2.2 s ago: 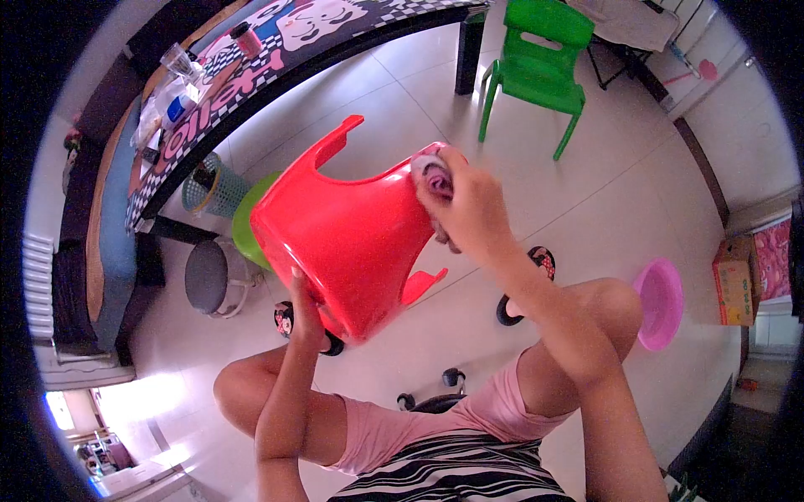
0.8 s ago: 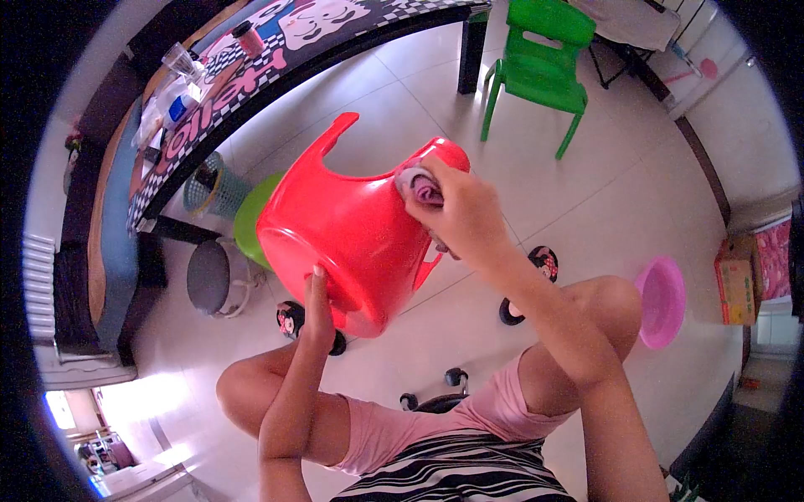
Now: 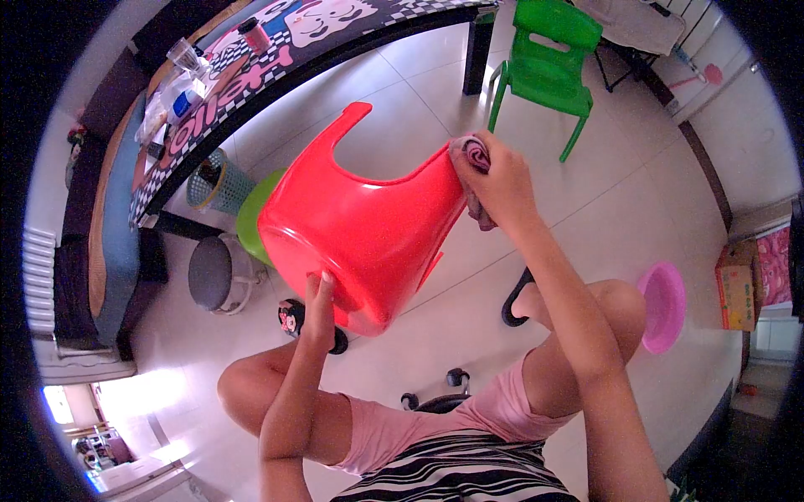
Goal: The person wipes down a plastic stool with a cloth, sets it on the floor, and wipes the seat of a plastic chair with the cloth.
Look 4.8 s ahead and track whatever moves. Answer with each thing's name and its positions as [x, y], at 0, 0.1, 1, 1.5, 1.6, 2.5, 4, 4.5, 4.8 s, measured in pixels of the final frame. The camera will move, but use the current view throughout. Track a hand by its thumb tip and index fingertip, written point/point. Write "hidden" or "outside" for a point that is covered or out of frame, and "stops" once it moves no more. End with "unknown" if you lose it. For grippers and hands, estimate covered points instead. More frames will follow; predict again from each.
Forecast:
red plastic stool: [354, 227] [355, 227] [359, 238] [363, 245] [360, 242] [359, 215] [358, 222] stops
pink and grey cloth: [472, 167] [468, 171] [405, 235] [423, 225] [428, 230] [420, 230] [422, 207] [396, 240] [394, 243]
left hand: [321, 273]/[328, 260] [327, 273]/[330, 260] [360, 280]/[347, 285] [373, 294]/[353, 295] [373, 293]/[353, 293] [380, 291]/[361, 262] [375, 287]/[354, 256] stops
right hand: [454, 153]/[470, 146] [447, 160]/[461, 150] [393, 243]/[400, 223] [400, 212]/[412, 201] [403, 206]/[408, 219] [400, 209]/[398, 214] [403, 203]/[420, 187] [386, 258]/[395, 224] [383, 262]/[392, 229]

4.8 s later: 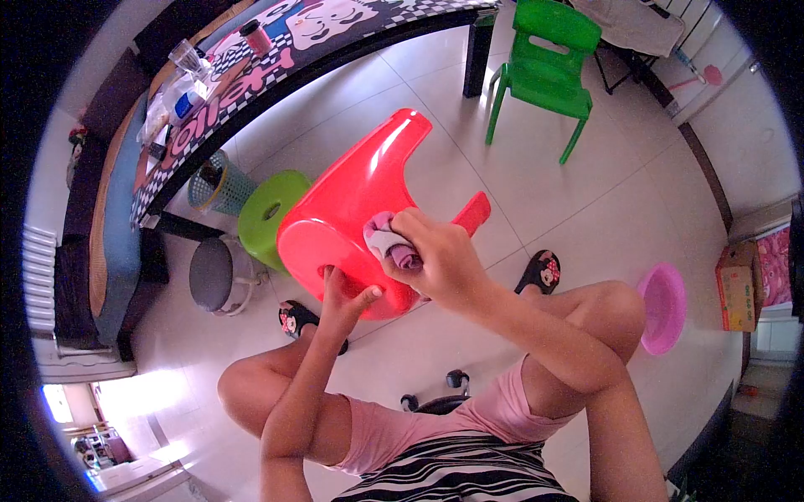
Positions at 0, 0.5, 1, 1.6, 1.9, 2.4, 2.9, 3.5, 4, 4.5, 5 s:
red plastic stool: [353, 222] [360, 226] [355, 225] [362, 227] [368, 227] [356, 219] [367, 221] [358, 224] [367, 230] [376, 231] [368, 233]
pink and grey cloth: [393, 245] [427, 202] [399, 234] [417, 206] [437, 189] [402, 234] [384, 270] [399, 238] [444, 188] [494, 157] [475, 174]
left hand: [379, 291]/[355, 259] [378, 288]/[354, 259] [382, 291]/[354, 260] [386, 292]/[355, 261] [392, 297]/[356, 259] [392, 299]/[356, 260] [397, 303]/[365, 261] [397, 306]/[359, 268] [397, 317]/[358, 262] [395, 331]/[363, 270] [393, 329]/[363, 271]
right hand: [383, 264]/[391, 230] [409, 198]/[423, 181] [387, 244]/[400, 223] [401, 216]/[413, 188] [419, 192]/[434, 170] [389, 248]/[399, 221] [381, 287]/[381, 253] [382, 244]/[401, 229] [422, 183]/[443, 172] [475, 137]/[493, 136] [454, 159]/[473, 158]

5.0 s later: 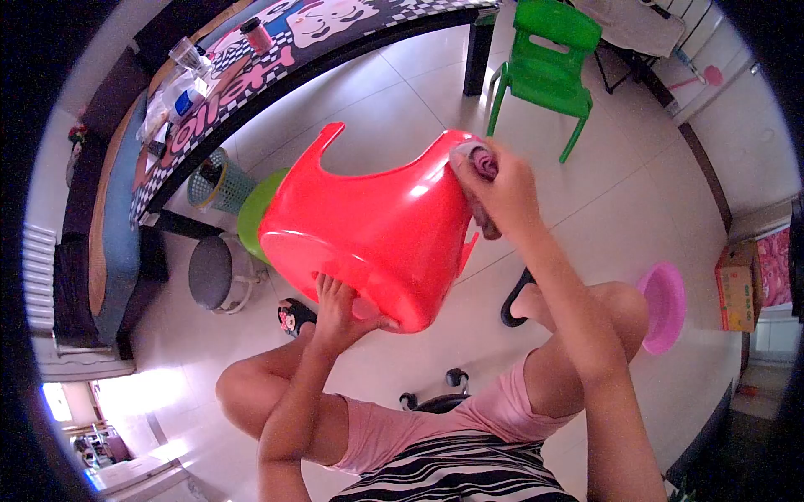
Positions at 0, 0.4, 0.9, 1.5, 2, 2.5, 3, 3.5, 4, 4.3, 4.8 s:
red plastic stool: [368, 231] [363, 236] [365, 233] [373, 244] [377, 247] [369, 263] [371, 264] [370, 239] [374, 199] [377, 159] [371, 136]
pink and grey cloth: [476, 172] [414, 234] [437, 203] [482, 186] [426, 234] [441, 256] [450, 251] [470, 236] [467, 178] [459, 135] [440, 121]
left hand: [393, 326]/[363, 268] [393, 322]/[363, 270] [393, 322]/[366, 271] [396, 329]/[375, 279] [403, 325]/[379, 278] [406, 300]/[372, 279] [398, 292]/[366, 284] [286, 248]/[305, 244] [302, 222]/[321, 209] [312, 186]/[329, 176] [314, 153]/[330, 146]
right hand: [455, 157]/[473, 156] [398, 251]/[411, 218] [418, 208]/[433, 189] [466, 176]/[482, 172] [410, 236]/[422, 218] [430, 217]/[427, 232] [440, 209]/[428, 224] [462, 183]/[441, 195] [463, 136]/[445, 152] [452, 107]/[437, 117] [435, 98]/[426, 108]

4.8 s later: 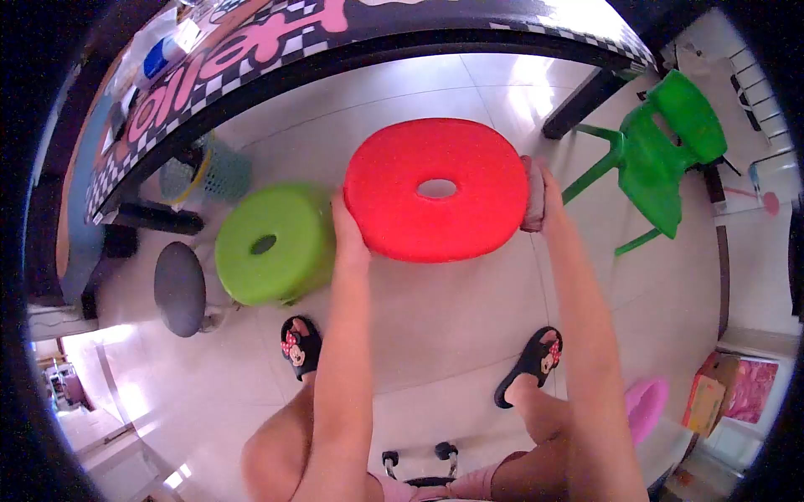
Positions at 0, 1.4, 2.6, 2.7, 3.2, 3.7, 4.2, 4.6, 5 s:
pink and grey cloth: [533, 195] [509, 223] [471, 260] [475, 266] [513, 277] [536, 269] [568, 254] [580, 252] [592, 225]
left hand: [339, 187]/[365, 176] [333, 194]/[338, 193] [534, 410]/[540, 367] [547, 459]/[557, 414] [591, 460]/[596, 419] [653, 453]/[650, 381] [717, 370]/[703, 321] [730, 314]/[714, 284] [733, 245]/[713, 219]
right hand: [539, 159]/[518, 164] [516, 161]/[501, 163] [606, 403]/[574, 384] [614, 447]/[586, 428] [645, 467]/[628, 442] [686, 423]/[669, 407] [734, 350]/[719, 337] [738, 299]/[724, 289] [739, 233]/[724, 224]

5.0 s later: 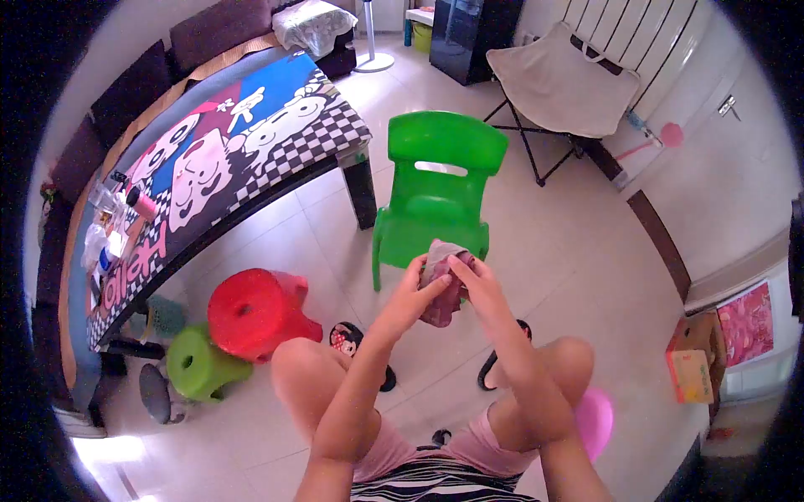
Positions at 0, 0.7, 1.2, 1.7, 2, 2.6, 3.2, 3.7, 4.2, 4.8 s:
pink and grey cloth: [443, 281] [433, 257] [426, 269] stops
green plastic chair: [436, 201] [436, 201] [436, 201] [436, 198] [437, 197] [446, 200] [442, 251] [417, 327] [304, 378] [237, 429]
left hand: [448, 276]/[435, 256] [435, 219]/[422, 210] [416, 218]/[404, 210] [398, 214]/[377, 205] [406, 212]/[383, 203] [411, 229]/[385, 217] [390, 311]/[359, 290] [353, 396]/[324, 367] [270, 429]/[246, 403] [231, 466]/[212, 450]
right hand: [454, 257]/[444, 256] [437, 212]/[440, 211] [453, 215]/[471, 199] [468, 225]/[489, 229] [466, 227]/[484, 225] [481, 237]/[495, 233] [500, 299]/[525, 278] [489, 379]/[515, 342] [378, 429]/[414, 393] [292, 463]/[313, 436]

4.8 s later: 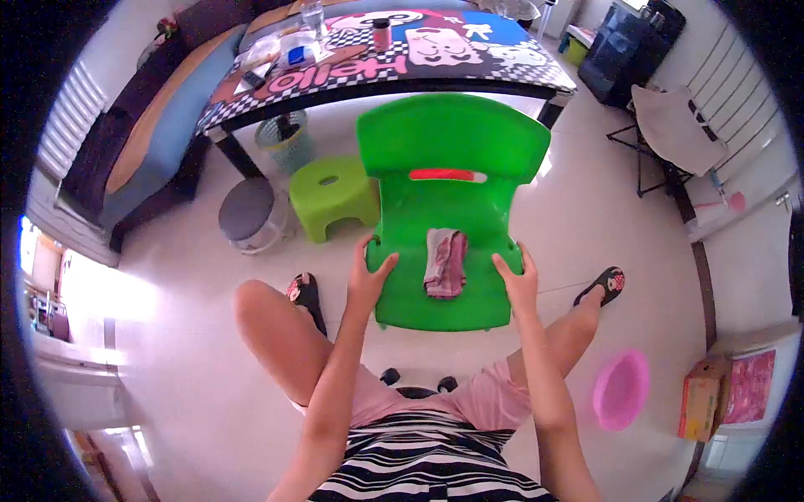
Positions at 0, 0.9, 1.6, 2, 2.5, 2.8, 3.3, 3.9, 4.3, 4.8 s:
pink and grey cloth: [445, 262] [445, 262] [445, 262] [445, 262] [374, 311] [376, 312] [376, 318] [360, 320] [369, 320] [360, 321]
green plastic chair: [446, 211] [371, 268] [376, 269] [366, 273] stops
left hand: [395, 256]/[372, 237] [339, 310]/[318, 297] [341, 310]/[324, 297] [358, 325]/[344, 303] [356, 328]/[344, 307] [357, 326]/[347, 305] [335, 301]/[324, 288] [349, 313]/[343, 308] [352, 317]/[343, 305] [338, 303]/[321, 287]
right hand: [495, 257]/[517, 243] [416, 297]/[438, 277] [420, 297]/[440, 281] [380, 315]/[397, 302] [370, 314]/[393, 297] [372, 315]/[392, 299] [377, 317]/[388, 307] [370, 315]/[392, 299] [396, 317]/[405, 300] [352, 319]/[358, 292]

